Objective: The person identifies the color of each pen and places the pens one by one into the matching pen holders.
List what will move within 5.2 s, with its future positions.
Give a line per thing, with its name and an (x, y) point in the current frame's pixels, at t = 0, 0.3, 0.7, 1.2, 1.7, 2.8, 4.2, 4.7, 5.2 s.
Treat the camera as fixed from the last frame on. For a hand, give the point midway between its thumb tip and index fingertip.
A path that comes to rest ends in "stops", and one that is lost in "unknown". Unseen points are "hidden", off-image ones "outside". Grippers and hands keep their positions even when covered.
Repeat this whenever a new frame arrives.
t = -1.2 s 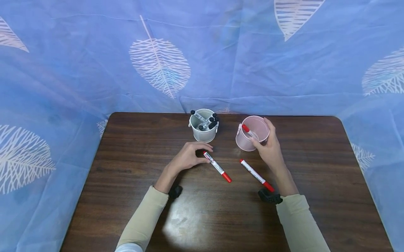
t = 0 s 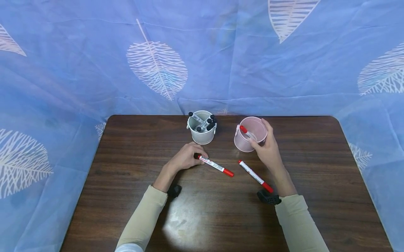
red-capped white marker: (216, 166) (217, 165) (216, 160) (216, 156) (218, 148) (224, 136) (233, 128) (236, 128) (238, 129)
left hand: (211, 161) (212, 160) (212, 156) (210, 151) (211, 144) (217, 132) (225, 125) (229, 125) (231, 125)

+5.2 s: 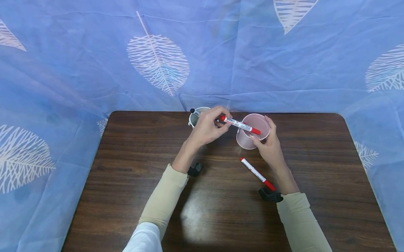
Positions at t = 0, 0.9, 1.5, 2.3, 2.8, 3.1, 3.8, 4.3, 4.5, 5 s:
red-capped white marker: (241, 125) (252, 128) stops
red-capped white marker: (257, 174) (257, 174) (257, 174) (257, 174) (257, 174) (257, 174) (257, 174) (257, 174) (258, 175) (252, 167)
left hand: (234, 121) (240, 125) (241, 125) (243, 147) (244, 153) (249, 157) (252, 165) (251, 166) (247, 168) (246, 162)

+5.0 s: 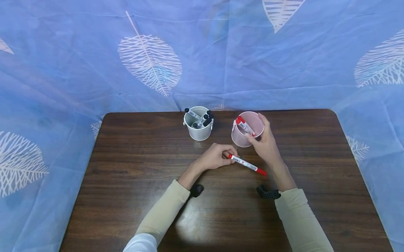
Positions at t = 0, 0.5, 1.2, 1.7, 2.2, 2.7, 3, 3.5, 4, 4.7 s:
red-capped white marker: (247, 165) (241, 162) (230, 158) (232, 149) (230, 137) (229, 127) (228, 125) (230, 123) (233, 120) (237, 118)
left hand: (241, 160) (235, 158) (226, 150) (224, 141) (220, 131) (219, 124) (220, 122) (221, 120) (225, 117) (231, 112)

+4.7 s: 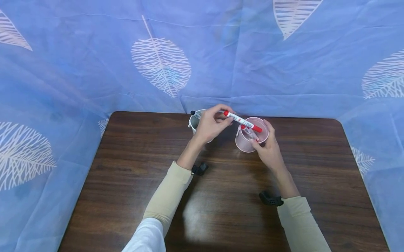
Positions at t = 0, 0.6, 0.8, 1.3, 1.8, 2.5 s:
red-capped white marker: (243, 122) (246, 121) (247, 123) (248, 125) (261, 133) hidden
left hand: (238, 116) (244, 115) (246, 116) (250, 116) (252, 117) (248, 114)

